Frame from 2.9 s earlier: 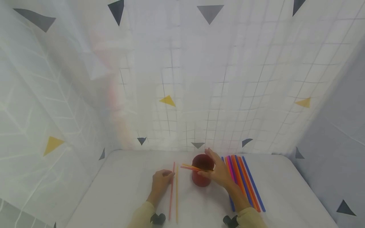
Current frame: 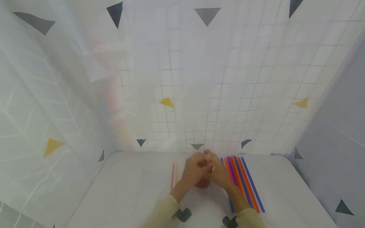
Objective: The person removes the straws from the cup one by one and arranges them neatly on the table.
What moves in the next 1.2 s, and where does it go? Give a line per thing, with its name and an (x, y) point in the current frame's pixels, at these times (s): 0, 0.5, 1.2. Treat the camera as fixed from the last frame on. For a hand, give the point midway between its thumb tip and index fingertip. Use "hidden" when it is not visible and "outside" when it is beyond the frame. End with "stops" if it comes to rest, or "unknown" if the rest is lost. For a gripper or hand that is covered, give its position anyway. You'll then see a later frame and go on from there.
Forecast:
left hand: (215, 162) (199, 150) (194, 149)

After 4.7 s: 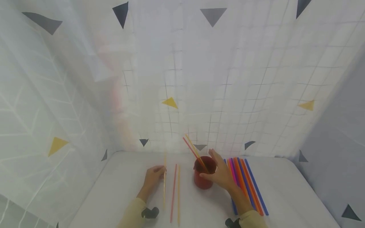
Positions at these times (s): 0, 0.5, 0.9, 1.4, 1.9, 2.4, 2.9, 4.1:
thin yellow straw: (165, 182) (168, 185) (169, 188) (170, 190) (171, 190) (173, 190) (175, 191) (175, 196)
left hand: (169, 168) (172, 173) (174, 175) (175, 176) (175, 177) (175, 180) (177, 179) (198, 155)

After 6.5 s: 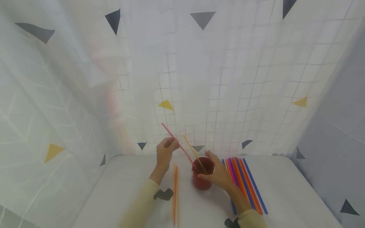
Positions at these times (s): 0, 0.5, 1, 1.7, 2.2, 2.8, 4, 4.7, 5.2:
thin pink straw: (180, 147) (169, 153) (169, 173) (168, 184) (168, 186) (171, 187) (171, 191) (172, 187) (172, 187)
left hand: (181, 139) (173, 143) (172, 162) (174, 173) (176, 175) (176, 176) (176, 178) (184, 163) (195, 154)

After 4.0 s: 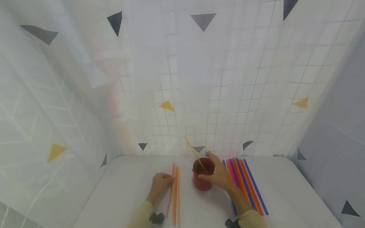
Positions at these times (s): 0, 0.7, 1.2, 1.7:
left hand: (176, 178) (185, 164) (196, 155) (201, 154)

